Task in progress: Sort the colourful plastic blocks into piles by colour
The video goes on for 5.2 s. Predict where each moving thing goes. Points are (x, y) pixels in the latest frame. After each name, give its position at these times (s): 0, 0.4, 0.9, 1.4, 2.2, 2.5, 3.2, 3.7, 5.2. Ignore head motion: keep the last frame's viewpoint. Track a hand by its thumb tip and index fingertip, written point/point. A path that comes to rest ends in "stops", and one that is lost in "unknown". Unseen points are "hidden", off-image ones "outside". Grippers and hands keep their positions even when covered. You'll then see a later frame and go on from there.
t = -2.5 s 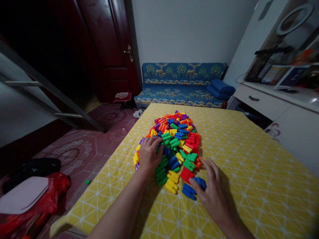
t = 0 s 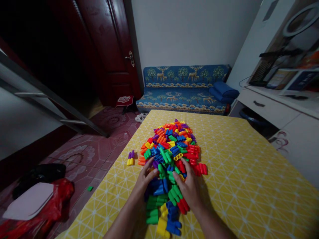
heap of colourful plastic blocks: (168, 163) (170, 157) (171, 155) (170, 153) (170, 154) (167, 158) (168, 159) (166, 157) (168, 158)
left hand: (157, 166)/(154, 156) (172, 152)/(165, 138) (166, 219)/(168, 172) (169, 189)/(167, 165) (154, 148)/(152, 141) (168, 159)/(168, 149) outside/(210, 238) (179, 164)/(184, 160) (162, 235)/(165, 220)
right hand: (176, 171)/(182, 158) (175, 152)/(180, 142) (183, 214)/(187, 178) (175, 188)/(173, 165) (187, 148)/(188, 145) (169, 163)/(169, 150) (193, 171)/(196, 160) (190, 172)/(185, 167) (200, 161)/(198, 155)

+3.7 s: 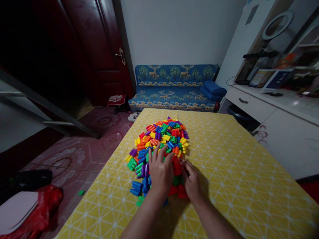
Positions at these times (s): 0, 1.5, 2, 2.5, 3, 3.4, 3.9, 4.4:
yellow plastic block: hidden (162, 190) (153, 187) (169, 171) (167, 172) (179, 182) (178, 196) (206, 156)
left hand: (171, 159)/(176, 155) (156, 228)/(158, 213) (157, 190)/(153, 180) (170, 174)/(172, 169) (166, 175)/(165, 172) (168, 177)/(169, 174) (164, 181)/(169, 178) (177, 204)/(174, 188)
right hand: (182, 166)/(177, 162) (191, 155)/(190, 150) (191, 167)/(189, 160) (177, 172)/(177, 168) (172, 171)/(170, 161) (189, 157)/(191, 156) (184, 202)/(173, 187) (204, 160)/(204, 151)

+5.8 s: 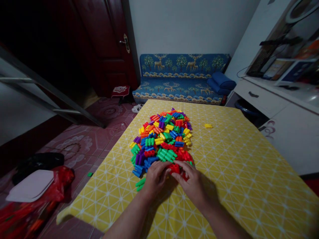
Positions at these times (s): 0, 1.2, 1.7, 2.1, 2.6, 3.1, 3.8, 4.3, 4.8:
yellow plastic block: hidden (184, 166) (207, 140) (204, 126) stops
yellow plastic block: hidden hidden (188, 142) (188, 142) (188, 142) (194, 142) (206, 130) stops
left hand: (170, 169)/(172, 166) (176, 169)/(179, 165) (177, 174)/(179, 174) (175, 173)/(178, 174) (175, 172)/(178, 173) (170, 166)/(175, 160) (166, 161)/(169, 154) (171, 166)/(171, 158) (173, 169)/(172, 162)
right hand: (174, 171)/(173, 163) (185, 167)/(184, 160) (204, 149)/(204, 148) (201, 135)/(205, 130) (189, 141)/(190, 136) (198, 141)/(196, 140) (200, 139)/(201, 134) (199, 143)/(198, 138) (178, 166)/(178, 161)

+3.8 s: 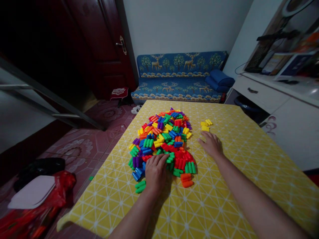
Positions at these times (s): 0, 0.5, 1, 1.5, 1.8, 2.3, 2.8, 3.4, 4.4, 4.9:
green plastic block: hidden (174, 162) (177, 166) (216, 149) (214, 149) (211, 142) stops
green plastic block: hidden hidden hidden hidden hidden hidden (195, 153) (213, 150) stops
red plastic block: hidden hidden hidden hidden hidden hidden hidden (189, 157) (192, 157) (220, 151)
left hand: (166, 162)/(169, 155) (170, 167)/(170, 159) (173, 170)/(171, 163) (170, 168)/(170, 164) (167, 170)/(169, 160) (170, 168)/(169, 159) (169, 169)/(174, 163) (176, 175)/(176, 160) (162, 162)/(159, 152) (165, 162)/(163, 155)
right hand: (199, 138)/(201, 133) (199, 143)/(197, 138) (177, 167)/(178, 162) (216, 152)/(219, 148) (214, 152)/(214, 152) (193, 158)/(192, 152) (196, 154)/(197, 150) (190, 161)/(189, 156) (192, 158)/(193, 153) (223, 150)/(224, 147)

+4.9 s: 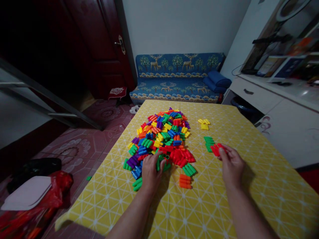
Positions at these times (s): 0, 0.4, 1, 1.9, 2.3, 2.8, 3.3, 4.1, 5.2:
red plastic block: (218, 149) (244, 153) (247, 153) stops
purple plastic block: hidden hidden hidden hidden hidden hidden (171, 149) (166, 154) (226, 134)
left hand: (164, 160)/(162, 153) (165, 160)/(163, 154) (163, 164)/(166, 155) (168, 165)/(172, 157) (145, 175)/(136, 155) (151, 174)/(160, 162) (164, 148)/(161, 135) (161, 153)/(167, 147) (166, 151)/(166, 145)
right hand: (221, 148)/(221, 145) (249, 152)/(248, 148) (216, 152)/(212, 149) (179, 160)/(177, 152) (178, 159)/(177, 151) (178, 159)/(177, 151) (175, 160)/(177, 151) (169, 156)/(165, 153) (228, 130)/(230, 133)

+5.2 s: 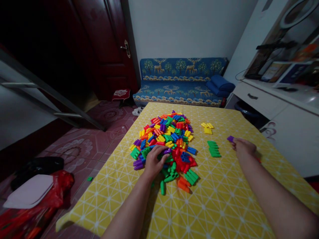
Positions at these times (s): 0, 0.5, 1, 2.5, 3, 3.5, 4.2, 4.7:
purple plastic block: (231, 139) (243, 139) (236, 132) (232, 126) stops
purple plastic block: (167, 151) (168, 150) (168, 150) hidden (234, 131) stops
green plastic block: hidden hidden hidden hidden hidden (172, 153) (205, 159) (201, 159)
left hand: (169, 154)/(170, 148) (167, 153)/(168, 148) (168, 154)/(169, 149) (168, 153)/(171, 153) (168, 153)/(170, 152) (167, 155)/(170, 151) (160, 159)/(168, 152) (159, 159)/(167, 155)

